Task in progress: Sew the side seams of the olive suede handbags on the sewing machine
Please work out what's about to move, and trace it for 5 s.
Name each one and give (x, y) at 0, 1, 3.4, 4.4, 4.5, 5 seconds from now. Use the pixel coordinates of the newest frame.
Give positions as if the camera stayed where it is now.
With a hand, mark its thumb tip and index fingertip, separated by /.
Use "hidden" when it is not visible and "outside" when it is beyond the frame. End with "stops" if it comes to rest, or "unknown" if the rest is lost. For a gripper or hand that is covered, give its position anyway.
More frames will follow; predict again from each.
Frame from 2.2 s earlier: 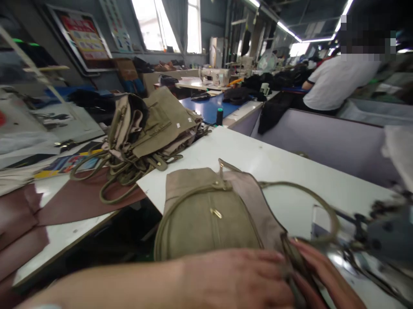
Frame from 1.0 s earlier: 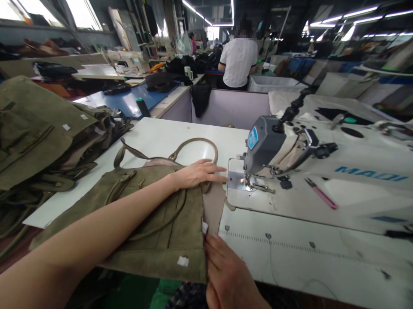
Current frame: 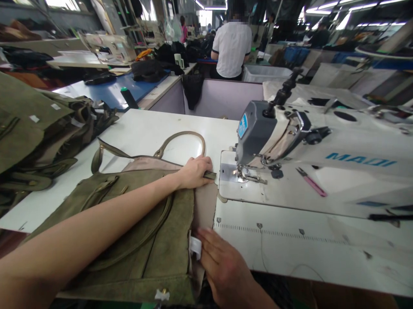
olive suede handbag with beige lining: (139, 233) (178, 211) (171, 224) (190, 203) (190, 191) (200, 174)
left hand: (212, 182)/(210, 178) (234, 167)/(232, 164) (189, 307)/(189, 297) (231, 224)/(245, 215) (237, 221)/(240, 215) (224, 187)/(207, 183)
right hand: (206, 262)/(191, 246) (242, 233)/(223, 225) (238, 255)/(229, 265) (253, 243)/(240, 237) (250, 241)/(238, 233) (247, 213)/(235, 211)

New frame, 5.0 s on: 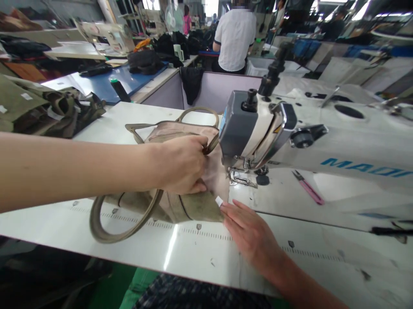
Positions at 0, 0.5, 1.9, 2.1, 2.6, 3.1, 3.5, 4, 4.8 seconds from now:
olive suede handbag with beige lining: (177, 176) (144, 215) (144, 225) (146, 224) (152, 222) (158, 193) (157, 203) (155, 197) (166, 186)
right hand: (228, 222)/(216, 218) (231, 216)/(217, 203) (225, 212)/(226, 204) (228, 214)/(224, 211) (237, 227)/(219, 209) (237, 222)/(221, 200) (227, 256)/(217, 259) (212, 266)/(204, 265) (225, 238)/(217, 236)

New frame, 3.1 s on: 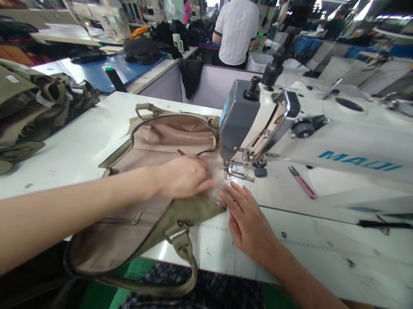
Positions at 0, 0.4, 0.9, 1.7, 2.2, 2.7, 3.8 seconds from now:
olive suede handbag with beige lining: (155, 185) (155, 194) (153, 188) (163, 178) (161, 175) (169, 161) (170, 136)
left hand: (215, 193)/(204, 194) (190, 274)/(211, 234) (209, 256)/(216, 242) (217, 223)/(223, 191) (195, 225)/(211, 219) (199, 199)/(218, 196) (184, 169)/(200, 148)
right hand: (233, 214)/(218, 193) (223, 245)/(213, 248) (208, 255)/(200, 254) (222, 229)/(213, 226) (232, 239)/(214, 227) (229, 213)/(215, 198) (228, 203)/(221, 188)

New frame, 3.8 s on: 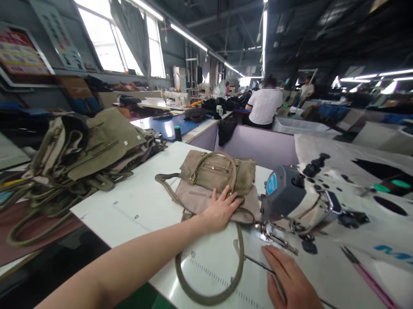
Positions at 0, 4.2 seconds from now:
olive suede handbag with beige lining: (216, 185) (199, 88)
left hand: (223, 218)/(239, 200) (183, 88)/(201, 94)
right hand: (270, 274)/(262, 251) (260, 8)/(266, 25)

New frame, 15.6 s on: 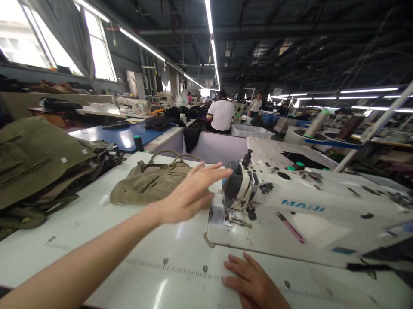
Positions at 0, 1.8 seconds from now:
right hand: (242, 290)/(223, 282) (218, 269)/(213, 283)

